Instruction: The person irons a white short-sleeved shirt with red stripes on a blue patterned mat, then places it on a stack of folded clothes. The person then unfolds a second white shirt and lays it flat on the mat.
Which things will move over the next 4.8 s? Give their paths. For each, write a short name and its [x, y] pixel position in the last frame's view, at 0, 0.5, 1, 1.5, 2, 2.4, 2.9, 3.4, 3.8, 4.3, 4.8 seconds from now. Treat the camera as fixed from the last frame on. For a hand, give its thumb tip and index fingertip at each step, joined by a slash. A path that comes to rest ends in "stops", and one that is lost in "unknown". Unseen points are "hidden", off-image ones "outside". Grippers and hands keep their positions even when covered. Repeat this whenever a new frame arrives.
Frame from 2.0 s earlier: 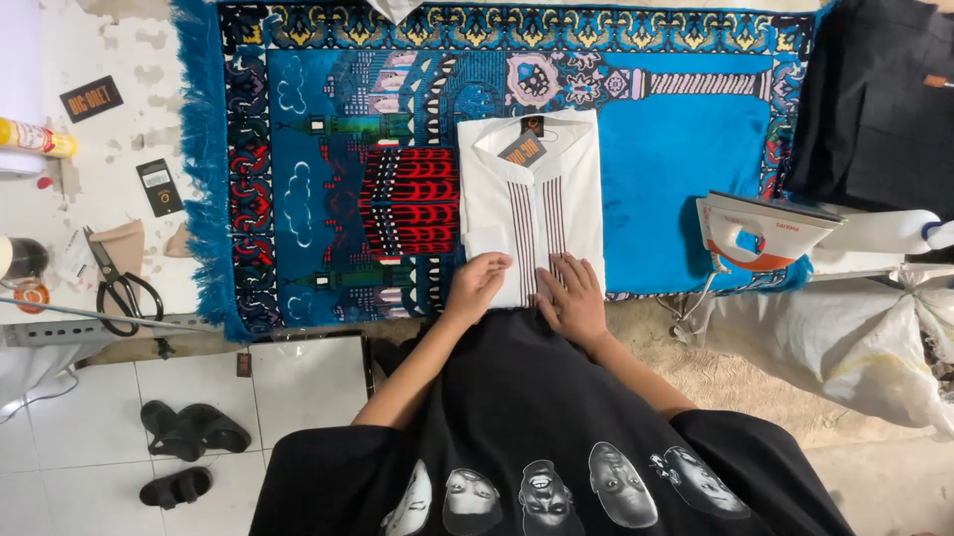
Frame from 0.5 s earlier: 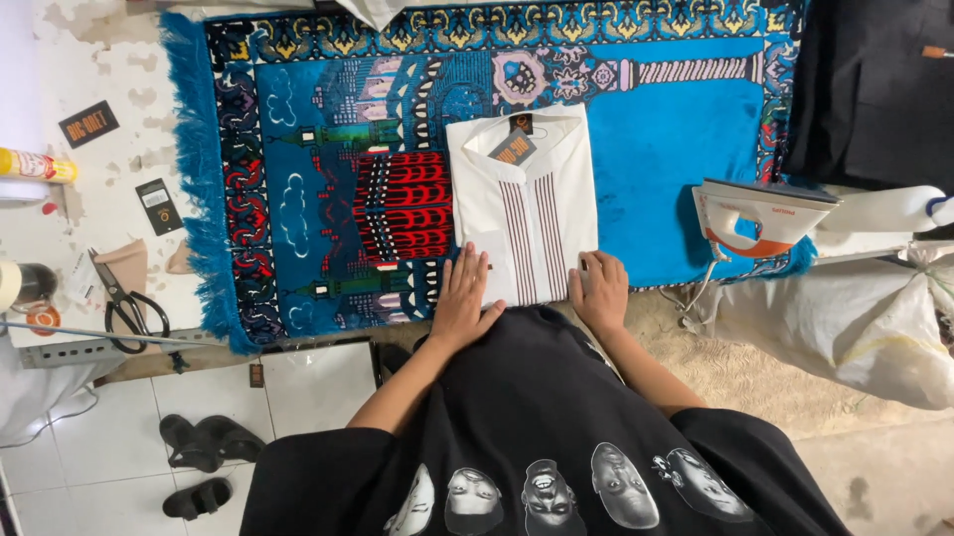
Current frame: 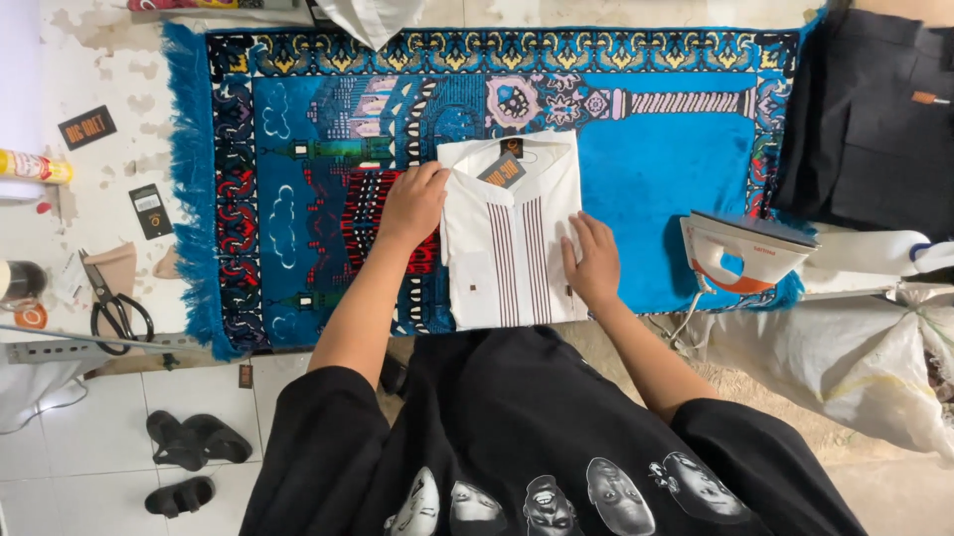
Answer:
folded white shirt with red stripes: [514, 231] [511, 226] [510, 204] [513, 219] [516, 228] [510, 216] [512, 224] stops
left hand: [445, 193]/[448, 172] [471, 143]/[464, 144] [511, 166]/[518, 123] [547, 150]/[536, 143] [553, 147]/[540, 136] [463, 198]/[454, 164] [453, 269]/[431, 261] [448, 266]/[426, 257] [460, 234]/[456, 233] [470, 237]/[452, 226] [487, 246]/[474, 219]
right hand: [566, 238]/[571, 219] [546, 134]/[548, 131] [565, 178]/[570, 146] [529, 200]/[536, 164] [532, 199]/[546, 162] [542, 216]/[557, 178] [573, 284]/[592, 275] [560, 285]/[580, 270] [572, 238]/[575, 238] [572, 226]/[576, 224] [534, 258]/[544, 220]

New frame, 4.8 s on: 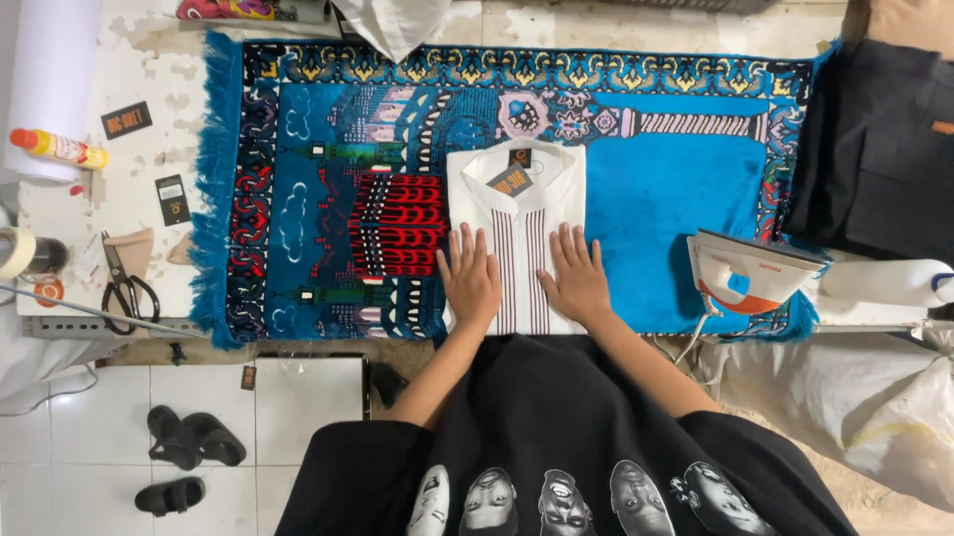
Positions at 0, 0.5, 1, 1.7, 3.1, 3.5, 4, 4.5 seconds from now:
folded white shirt with red stripes: [517, 238] [517, 240] [518, 238] [520, 240] [518, 239] [524, 236] [549, 252] [550, 255]
left hand: [491, 255]/[481, 228] [483, 328]/[438, 273] [459, 304]/[448, 290] [465, 306]/[459, 312] [460, 274]/[449, 268] [497, 282]/[489, 274] [533, 313]/[526, 303] [473, 219]/[461, 208]
right hand: [538, 272]/[551, 234] [525, 300]/[525, 284] [477, 285]/[485, 289] [585, 290]/[599, 281] [578, 306]/[602, 290] [579, 332]/[569, 346] [571, 319]/[554, 324] [556, 350]/[559, 334]

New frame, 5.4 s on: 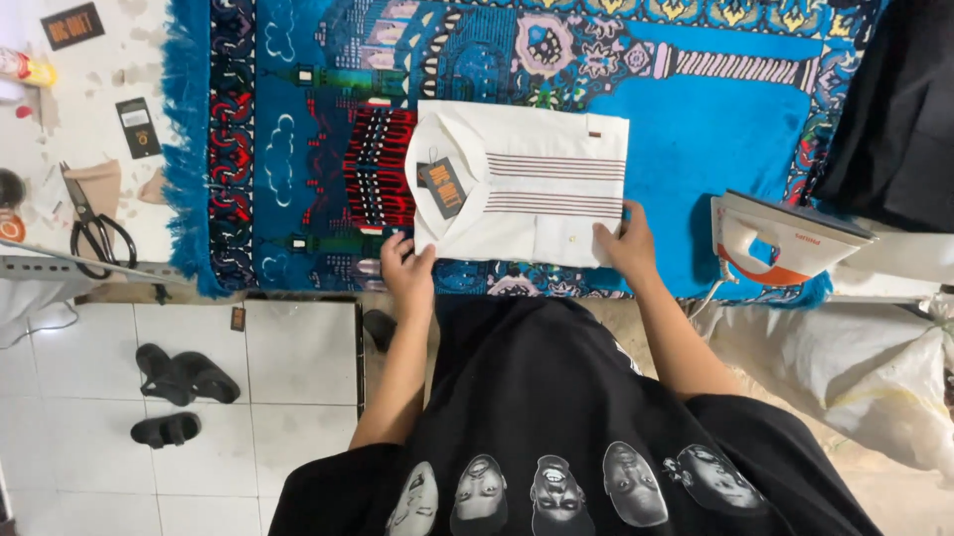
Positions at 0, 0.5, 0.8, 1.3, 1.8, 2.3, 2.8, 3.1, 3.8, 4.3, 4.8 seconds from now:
white spray bottle: [909, 253] [909, 253] [909, 253] [909, 253] [909, 253] [909, 253] [909, 253] [927, 250] [651, 351] [575, 309] [531, 222]
left hand: [430, 244]/[400, 234] [531, 261]/[542, 229] [496, 272]/[488, 233] [551, 282]/[558, 244] [527, 243]/[531, 207] [454, 249]/[423, 217] [418, 274]/[380, 251] [385, 314]/[346, 293] [421, 247]/[408, 226] [438, 225]/[426, 223] [418, 175]/[400, 151]
right hand: [597, 226]/[624, 202] [546, 246]/[552, 207] [550, 258]/[562, 222] [594, 295]/[593, 281] [573, 234]/[593, 197] [613, 281]/[613, 270] [918, 288]/outside outside [626, 348]/[636, 324] [557, 305]/[573, 285] [504, 212]/[526, 185]

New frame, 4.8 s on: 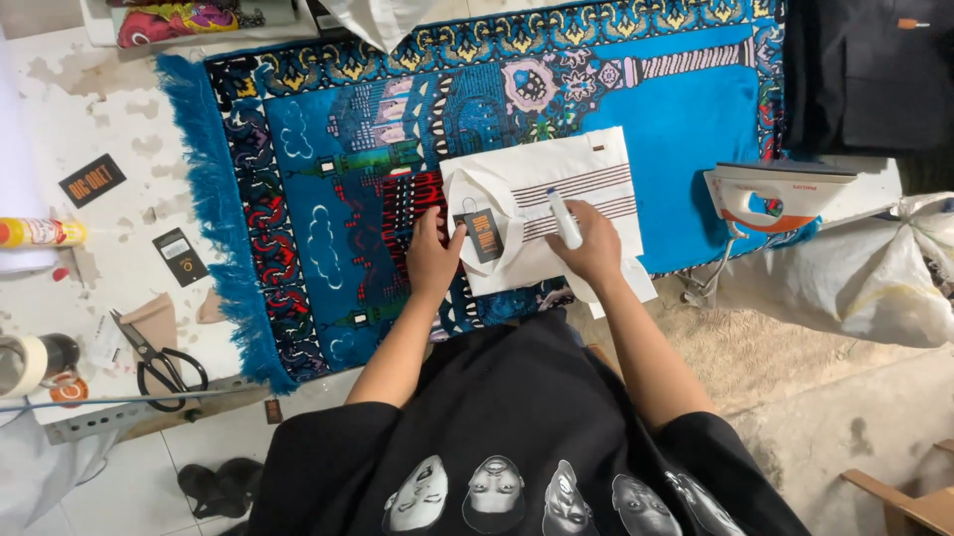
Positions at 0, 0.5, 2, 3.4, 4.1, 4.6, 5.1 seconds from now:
white and orange iron: [775, 198] [775, 198] [775, 198] [596, 231] [579, 227] [618, 242] [623, 243]
white spray bottle: [572, 238] [599, 328] [852, 184] stops
left hand: [463, 226]/[439, 209] [448, 202]/[427, 176] [497, 269]/[488, 263] [503, 276]/[470, 267] stops
right hand: [551, 237]/[562, 209] [575, 319]/[580, 297] [834, 233]/[848, 234] [590, 239]/[607, 223] [570, 236]/[591, 221] [623, 269]/[633, 249] [625, 267]/[639, 250]

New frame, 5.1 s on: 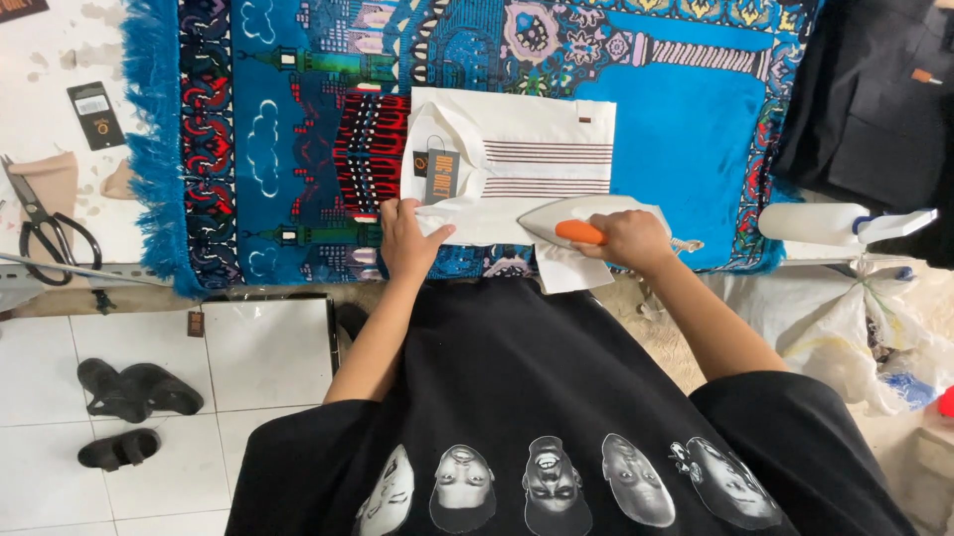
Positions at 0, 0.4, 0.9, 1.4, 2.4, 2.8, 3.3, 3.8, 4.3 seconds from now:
white and orange iron: [586, 225] [568, 195] [600, 213] [501, 218] [492, 242] [487, 238] [504, 226] [516, 211] [543, 193]
left hand: [451, 230]/[420, 208] [451, 230]/[421, 208] [452, 227]/[419, 207] [425, 213]/[420, 208] [416, 210]/[413, 210] stops
right hand: [580, 248]/[599, 233] [557, 195]/[583, 187] [591, 221]/[607, 208] [489, 242]/[509, 222] [480, 274]/[494, 250] [471, 266]/[489, 243] [490, 252]/[508, 233] [506, 233]/[524, 212] [531, 200]/[552, 190]

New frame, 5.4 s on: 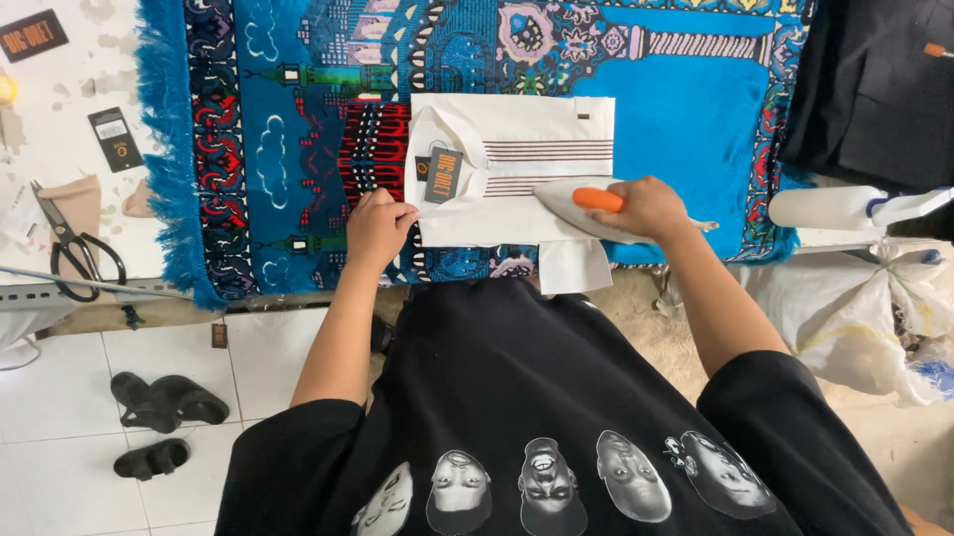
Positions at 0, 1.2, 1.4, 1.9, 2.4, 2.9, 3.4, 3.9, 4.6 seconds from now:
white and orange iron: [601, 207] [513, 132] [544, 149] [470, 109] [488, 102] [516, 107] [626, 130] [611, 173] [616, 188]
left hand: [415, 216]/[412, 214] [438, 183]/[420, 166] [426, 129]/[427, 99] [409, 128]/[412, 139] [412, 131]/[411, 145] [410, 131]/[411, 140] [410, 131]/[410, 138] [442, 156]/[431, 129] [487, 182]/[464, 144]
right hand: [593, 216]/[608, 207] [487, 128]/[518, 121] [529, 145]/[557, 140] [457, 113]/[483, 103] [475, 111]/[497, 95] [502, 113]/[524, 102] [614, 118]/[639, 116] [605, 184]/[621, 171] [627, 163]/[627, 178]

